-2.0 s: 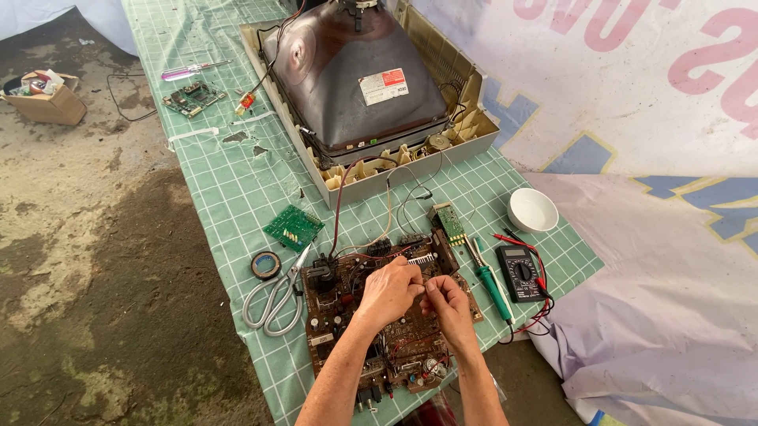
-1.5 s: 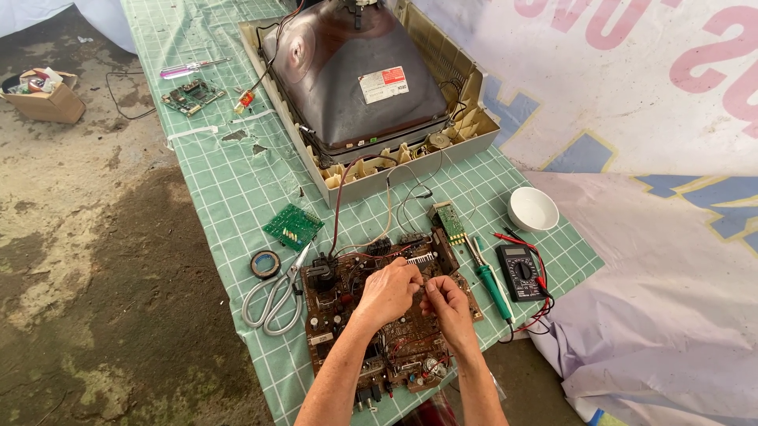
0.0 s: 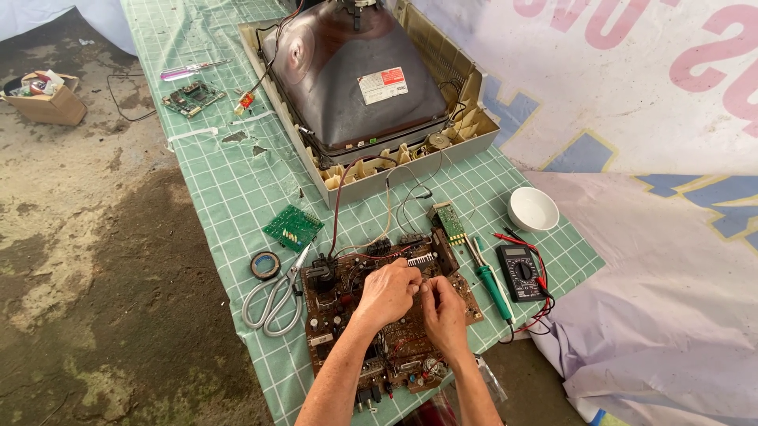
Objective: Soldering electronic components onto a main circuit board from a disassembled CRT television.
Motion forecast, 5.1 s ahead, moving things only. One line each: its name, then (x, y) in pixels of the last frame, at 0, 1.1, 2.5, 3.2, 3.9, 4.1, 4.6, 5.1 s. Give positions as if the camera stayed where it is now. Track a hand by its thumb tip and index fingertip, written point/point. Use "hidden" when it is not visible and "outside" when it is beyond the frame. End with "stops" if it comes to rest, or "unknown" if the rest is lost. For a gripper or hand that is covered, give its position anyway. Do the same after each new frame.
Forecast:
left hand: (410, 284)/(414, 290) (379, 271)/(389, 257) (417, 281)/(425, 275) (416, 275)/(420, 275) (418, 276)/(418, 281) stops
right hand: (424, 289)/(422, 296) (433, 285)/(433, 290) (425, 288)/(420, 291) (429, 277)/(428, 281) (429, 277)/(428, 286) stops

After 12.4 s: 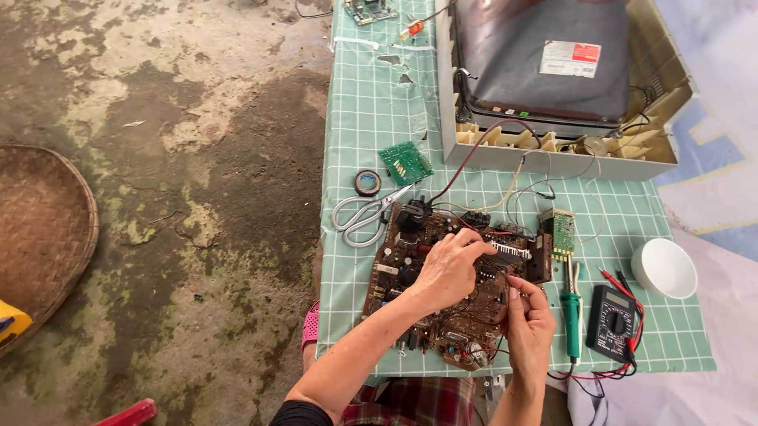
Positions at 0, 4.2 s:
left hand: (465, 265)/(491, 252) outside
right hand: (511, 291)/(507, 280) (498, 268)/(506, 264)

